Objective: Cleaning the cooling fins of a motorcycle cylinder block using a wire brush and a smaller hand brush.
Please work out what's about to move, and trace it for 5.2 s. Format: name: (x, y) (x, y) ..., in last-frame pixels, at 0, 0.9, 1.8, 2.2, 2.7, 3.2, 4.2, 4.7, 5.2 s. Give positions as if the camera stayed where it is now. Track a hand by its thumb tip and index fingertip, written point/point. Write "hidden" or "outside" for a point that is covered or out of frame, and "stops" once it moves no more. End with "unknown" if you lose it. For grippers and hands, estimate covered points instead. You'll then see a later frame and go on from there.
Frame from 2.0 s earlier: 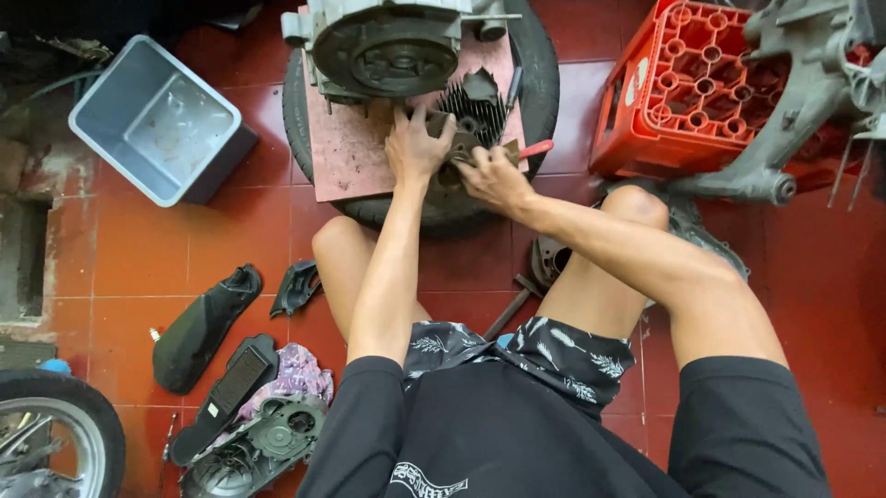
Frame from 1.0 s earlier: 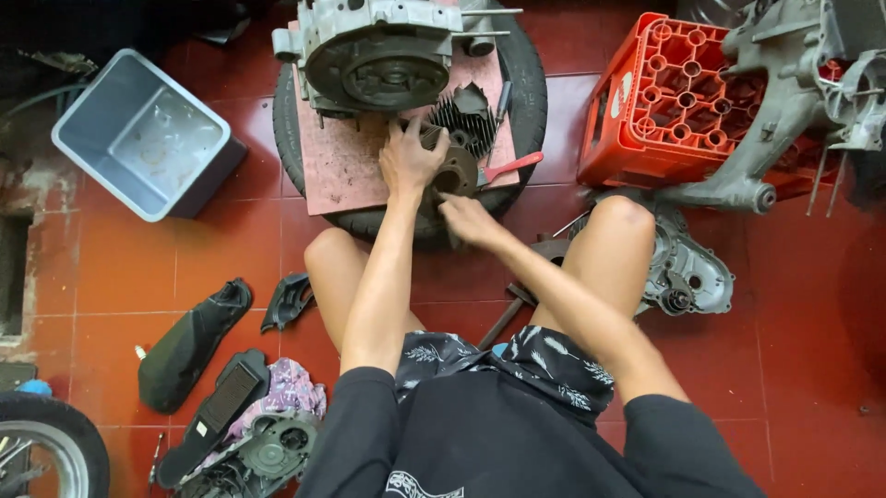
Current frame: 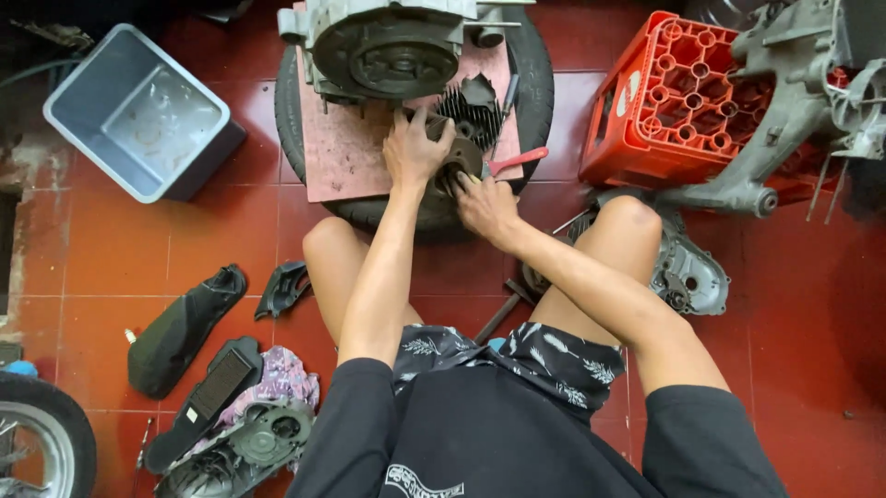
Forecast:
finned cylinder block: (453, 152) (457, 149) (459, 151) (459, 146) (457, 145) (458, 149) (441, 168) (433, 186) (415, 189)
piece of sandpaper: (473, 178) (515, 178) hidden hidden hidden hidden (449, 198) (441, 207) (431, 216)
left hand: (453, 124)/(429, 125) (458, 122)/(437, 122) (462, 121)/(438, 100) (466, 118)/(440, 102) (462, 116)/(436, 101) (463, 119)/(438, 102) (423, 149)/(412, 141) (406, 179)/(397, 156) (380, 198)/(376, 171)
right hand: (463, 206)/(458, 182) (470, 190)/(463, 174) (467, 200)/(456, 182) (469, 198)/(462, 177) (467, 195)/(460, 180) (461, 204)/(458, 180) (443, 219)/(438, 199) (454, 235)/(447, 220) (436, 245)/(428, 224)

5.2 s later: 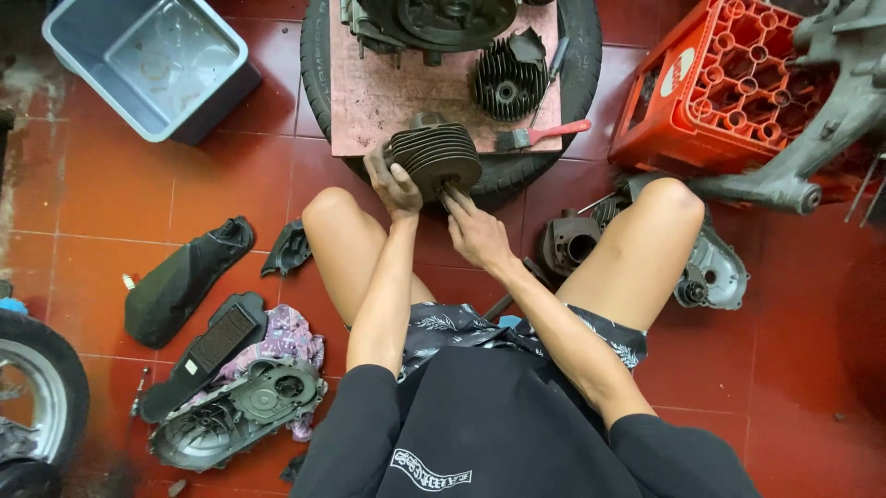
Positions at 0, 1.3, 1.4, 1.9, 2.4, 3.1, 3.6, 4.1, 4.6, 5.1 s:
right hand: (451, 220)/(444, 197) (449, 202)/(449, 194) (446, 199)/(449, 195) (441, 209)/(440, 197) (445, 211)/(446, 202) (440, 211)/(442, 205) (444, 210)/(447, 194) (436, 221)/(439, 193) (437, 208)/(442, 198) (447, 215)/(444, 198)

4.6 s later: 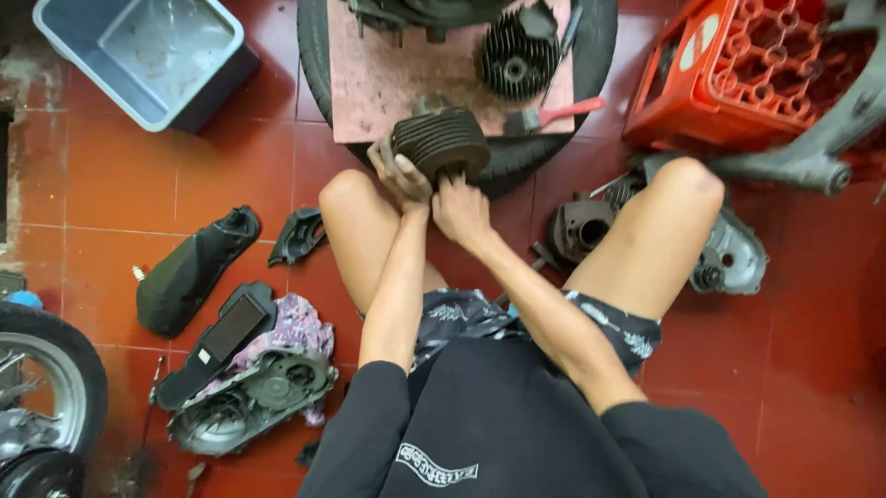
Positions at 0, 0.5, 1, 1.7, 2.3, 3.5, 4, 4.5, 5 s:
finned cylinder block: (440, 145) (440, 152) (444, 142) (445, 147) (443, 148) (468, 135) (472, 117) (461, 125) (466, 131)
piece of sandpaper: hidden hidden hidden (469, 183) (508, 221) (512, 162) (513, 74) (503, 103) (482, 171)
left hand: (401, 157)/(395, 127) (401, 161)/(395, 129) (400, 159)/(396, 129) (405, 158)/(400, 126) (406, 152)/(400, 126) (436, 133)/(420, 128) (440, 141)/(428, 131) (450, 114)/(429, 98) (466, 124)/(434, 106)
right hand: (443, 196)/(448, 186) (452, 204)/(450, 186) (454, 192)/(454, 187) (454, 203)/(453, 187) (508, 200)/(493, 188) (519, 136)/(520, 111) (522, 98)/(505, 74) (498, 127)/(486, 99) (483, 191)/(475, 173)

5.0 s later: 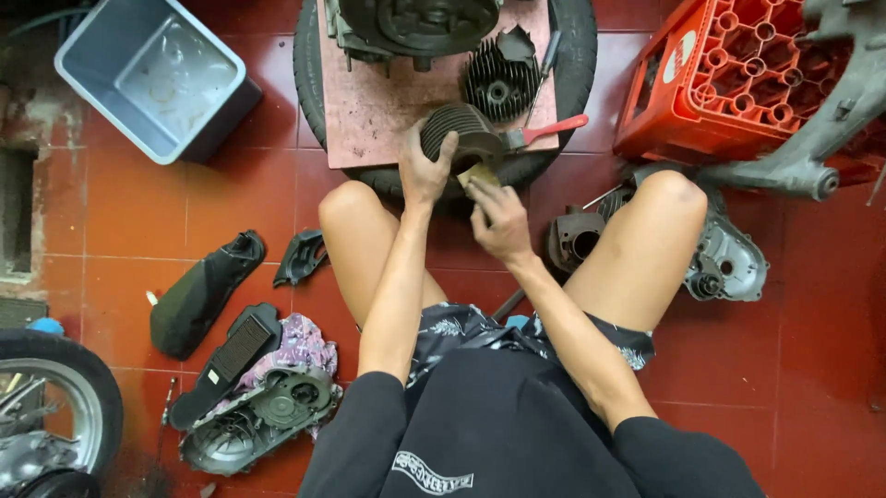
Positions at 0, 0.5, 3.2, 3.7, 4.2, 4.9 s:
piece of sandpaper: (478, 178) (471, 188) (479, 182) (475, 179) (477, 182) (463, 189)
left hand: (460, 134)/(429, 118) (464, 152)/(432, 127) (471, 154)/(441, 121) (466, 151)/(437, 121) stops
right hand: (480, 198)/(471, 181) (455, 203)/(455, 187) stops

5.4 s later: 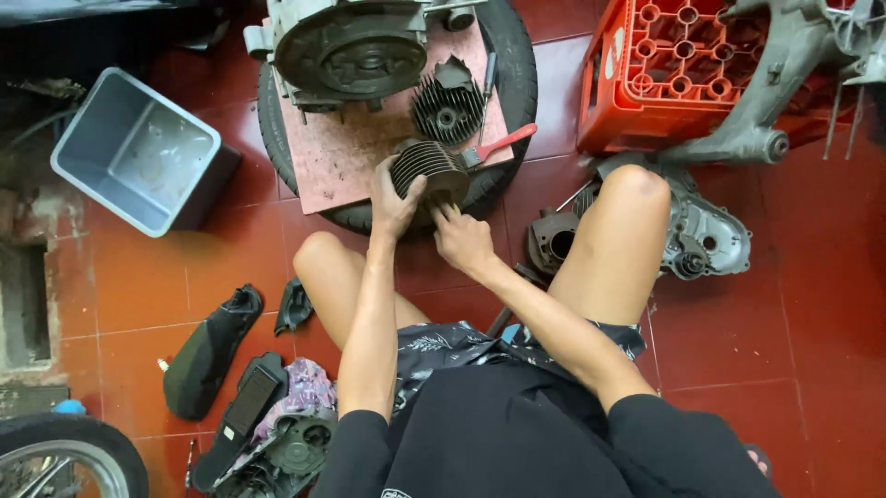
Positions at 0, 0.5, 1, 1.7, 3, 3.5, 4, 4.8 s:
piece of sandpaper: (447, 206) (448, 209) (433, 239) (457, 205) (450, 208) (443, 210) (450, 209) (468, 222)
left hand: (428, 181)/(400, 157) (434, 179)/(404, 153) (438, 174)/(407, 151) (445, 176)/(415, 150) (442, 176)/(414, 151) (440, 173)/(411, 148) (440, 173)/(412, 149) (415, 174)/(395, 149)
right hand: (436, 232)/(433, 213) (433, 230)/(432, 211) (429, 218)/(432, 200) (449, 237)/(447, 216) (436, 229)/(435, 214) (434, 225)/(431, 202) (438, 228)/(435, 215) (468, 195)/(464, 176)

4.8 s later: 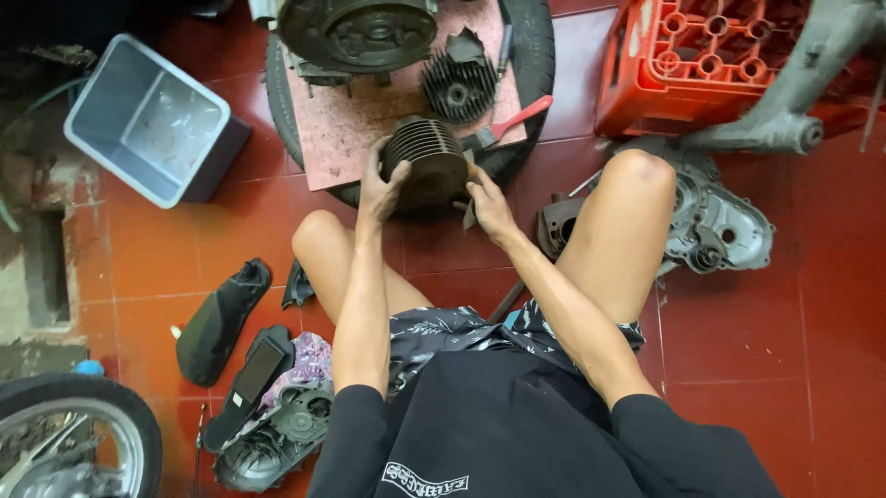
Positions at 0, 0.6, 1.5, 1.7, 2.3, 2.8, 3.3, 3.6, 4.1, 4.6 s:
finned cylinder block: (424, 163) (416, 167) (414, 166) (425, 162) (426, 165) (430, 153) (434, 156) (432, 157) (437, 145) (442, 146)
piece of sandpaper: (469, 210) (461, 204) (441, 187) (450, 194) (455, 199) (458, 193) (462, 187) (464, 190) (468, 179) hidden
left hand: (415, 159)/(396, 132) (392, 153)/(371, 149) (408, 156)/(380, 147) (427, 160)/(392, 146) (439, 156)/(396, 138) (450, 158)/(403, 137) (452, 151)/(404, 133) (450, 151)/(403, 133) (457, 149)/(408, 129) (462, 153)/(413, 129)
right hand: (470, 182)/(467, 162) (461, 173)/(449, 149) (450, 206)/(440, 193) (433, 211)/(425, 198) (438, 224)/(438, 200) (451, 218)/(445, 198) (448, 208)/(445, 186) (452, 217)/(448, 192) (463, 207)/(454, 191) (463, 209)/(455, 196)

